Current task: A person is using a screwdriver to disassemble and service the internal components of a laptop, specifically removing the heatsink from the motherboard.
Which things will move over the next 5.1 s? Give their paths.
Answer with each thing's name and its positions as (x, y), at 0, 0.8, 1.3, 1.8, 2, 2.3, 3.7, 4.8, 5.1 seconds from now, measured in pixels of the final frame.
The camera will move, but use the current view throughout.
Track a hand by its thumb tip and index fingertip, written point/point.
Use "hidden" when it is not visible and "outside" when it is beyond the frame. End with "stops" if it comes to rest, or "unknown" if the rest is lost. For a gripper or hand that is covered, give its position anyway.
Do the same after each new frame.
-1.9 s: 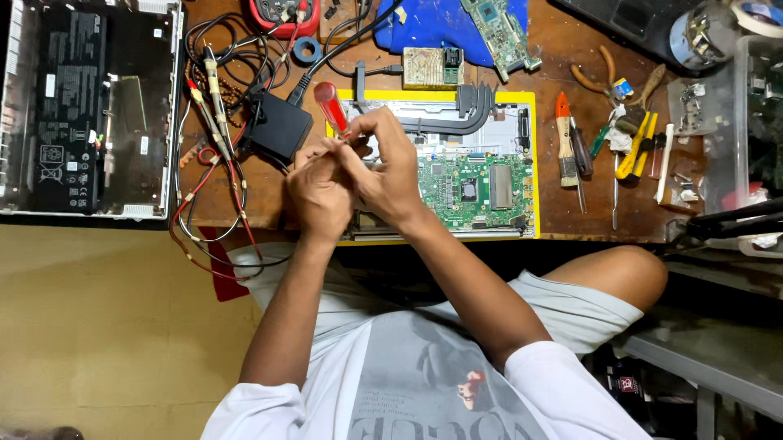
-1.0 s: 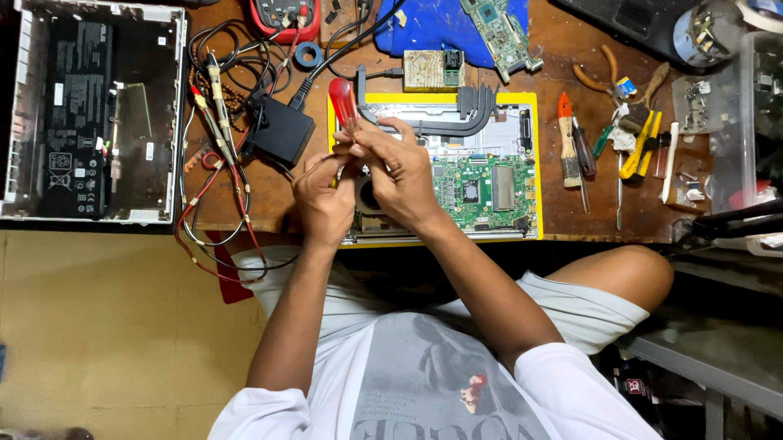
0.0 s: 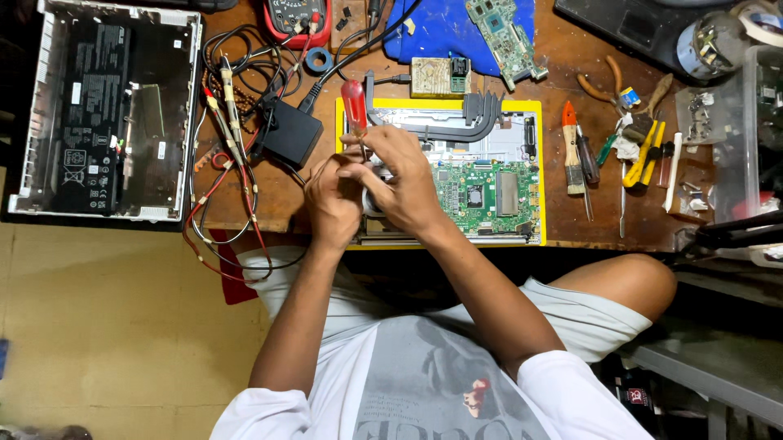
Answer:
red-handled screwdriver: (360, 130) (475, 113) (490, 129) (488, 135) (485, 135) (486, 135) (455, 140) (489, 177) (438, 193)
left hand: (361, 169)/(361, 171) (382, 172)/(378, 175) (418, 168)/(410, 170) (426, 170)/(412, 171) (423, 172)/(406, 171) (418, 171)/(402, 172) (350, 195)/(349, 186) (343, 198)/(351, 192) (347, 202)/(352, 195)
right hand: (351, 157)/(344, 147) (443, 129)/(438, 123) (473, 138)/(469, 131) (469, 143)/(466, 137) (466, 144)/(464, 138) (462, 144)/(462, 138) (454, 171)/(440, 166) (462, 187)/(470, 175) (407, 207)/(415, 200)

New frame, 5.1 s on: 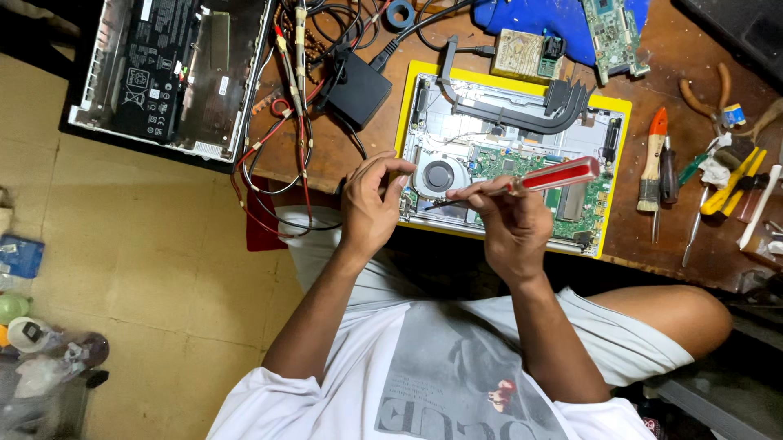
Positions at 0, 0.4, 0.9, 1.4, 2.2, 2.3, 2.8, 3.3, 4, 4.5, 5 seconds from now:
red-handled screwdriver: (511, 187) (475, 193) (449, 196) (446, 196) (432, 187) (427, 189) (442, 198) (461, 183) (539, 152) (560, 161) (571, 159)
left hand: (404, 177)/(411, 171) (397, 184)/(411, 178) (427, 209)/(432, 198) (429, 207)/(419, 213) (426, 201)/(425, 211) (421, 198)/(421, 210) (393, 187)/(414, 175) (400, 193)/(409, 184) (422, 204)/(419, 201) (449, 188)/(452, 187) (428, 174)/(441, 172)
right hand: (474, 195)/(485, 190) (444, 200)/(452, 200) (433, 202)/(434, 199) (454, 197)/(431, 212) (417, 202)/(407, 204) (409, 215)/(402, 208) (418, 216)/(415, 211) (430, 200)/(415, 197) (497, 169)/(490, 163) (513, 174)/(506, 166) (524, 167)/(521, 155)

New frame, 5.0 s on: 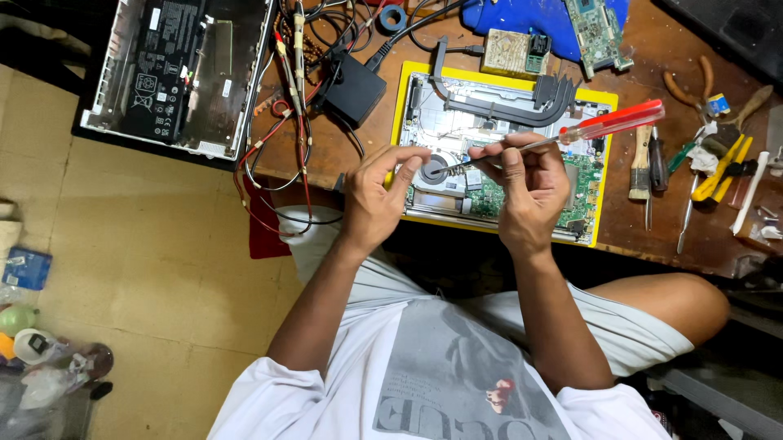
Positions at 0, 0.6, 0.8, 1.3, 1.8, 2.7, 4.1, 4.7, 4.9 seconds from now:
red-handled screwdriver: (554, 139) (462, 159) (445, 159) (424, 167) (419, 166) (405, 162) (415, 157) (504, 121) (492, 130)
left hand: (419, 159)/(432, 157) (394, 185)/(407, 180) (390, 188)/(400, 180) (393, 185)/(401, 180) (396, 183)/(403, 175) (403, 180)/(410, 188) (398, 202)/(393, 177) (395, 172)/(392, 171) (403, 171)/(405, 169)
right hand: (510, 150)/(508, 139) (431, 171)/(434, 167) (419, 170)/(421, 170) (414, 179)/(410, 176) (412, 180)/(409, 180) (418, 148)/(419, 165) (393, 177)/(389, 169) (451, 143)/(453, 134) (442, 151)/(445, 143)

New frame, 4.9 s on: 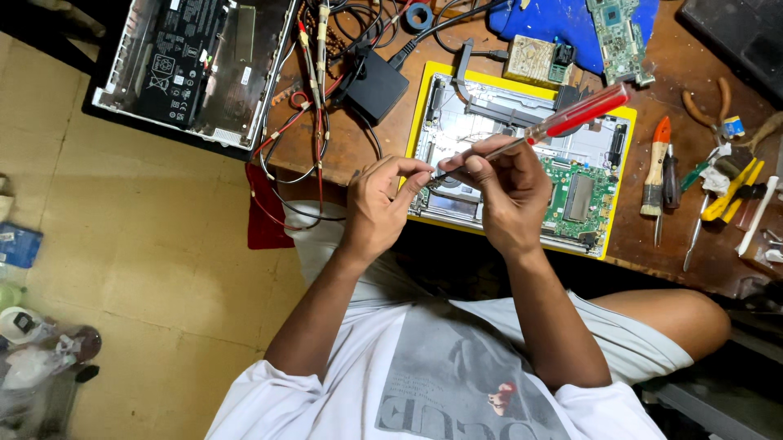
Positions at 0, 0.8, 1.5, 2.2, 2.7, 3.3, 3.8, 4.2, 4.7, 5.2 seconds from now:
red-handled screwdriver: (524, 139) (462, 163) (457, 171) (438, 164) (450, 162) (488, 151) (538, 135) (536, 140) (535, 143) (475, 174)
left hand: (427, 173)/(428, 171) (420, 190)/(425, 190) (421, 191)/(413, 199) (441, 186)/(429, 184) (436, 197)/(421, 176) (416, 191)/(419, 186) (427, 188)/(424, 185) (425, 173)/(423, 173) (444, 179)/(432, 168) (404, 199)/(410, 190)
right hand: (470, 156)/(474, 148) (430, 176)/(432, 177) (455, 171)/(431, 173) (421, 183)/(427, 176) (422, 185)/(419, 170) (453, 169)/(437, 160) (504, 149)/(498, 141) (508, 151)/(504, 141) (504, 154)/(499, 144) (446, 186)/(441, 186)

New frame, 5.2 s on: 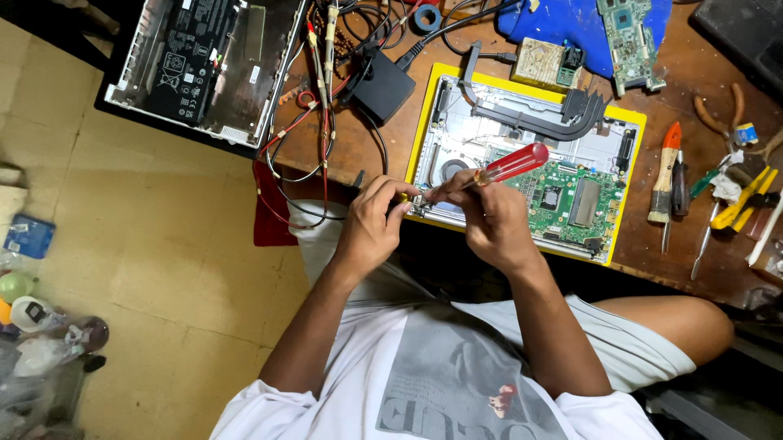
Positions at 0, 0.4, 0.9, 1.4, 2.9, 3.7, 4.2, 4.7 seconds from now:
red-handled screwdriver: (480, 178) (464, 183) (457, 187) (434, 191) (430, 195) (480, 174) (535, 151) (544, 156)
left hand: (408, 201)/(415, 192) (411, 201)/(421, 196) (406, 200)/(428, 197) (421, 202)/(430, 202) (436, 204)/(419, 203) (424, 221)/(416, 197) (438, 210)/(431, 194) (452, 206)/(447, 195)
right hand: (450, 190)/(446, 189) (438, 194)/(435, 196) (441, 200)/(432, 202) (435, 203)/(428, 202) (413, 207)/(409, 203) (437, 192)/(433, 187) (513, 155)/(511, 150) (527, 159)/(524, 152)

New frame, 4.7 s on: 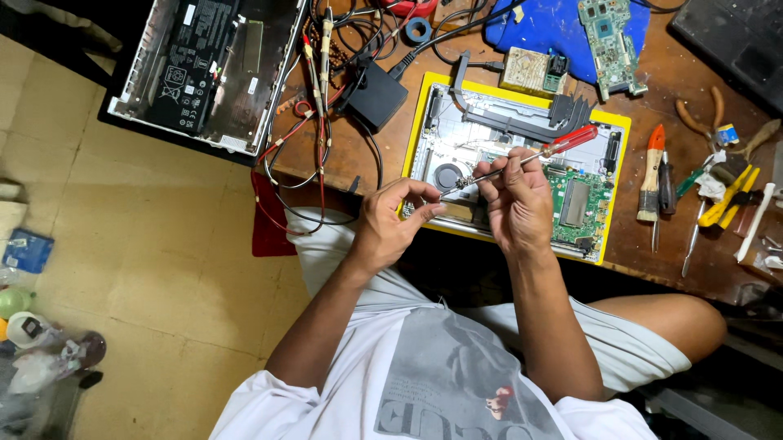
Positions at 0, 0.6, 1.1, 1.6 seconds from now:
red-handled screwdriver: (532, 158) (570, 167) (625, 187) (724, 216)
left hand: (444, 206)/(439, 196) (495, 191)/(501, 179) (537, 190)/(542, 182) (511, 154)/(514, 135)
right hand: (515, 161)/(512, 155) (539, 168)/(536, 164) (583, 180)/(579, 176) (674, 200)/(670, 195)

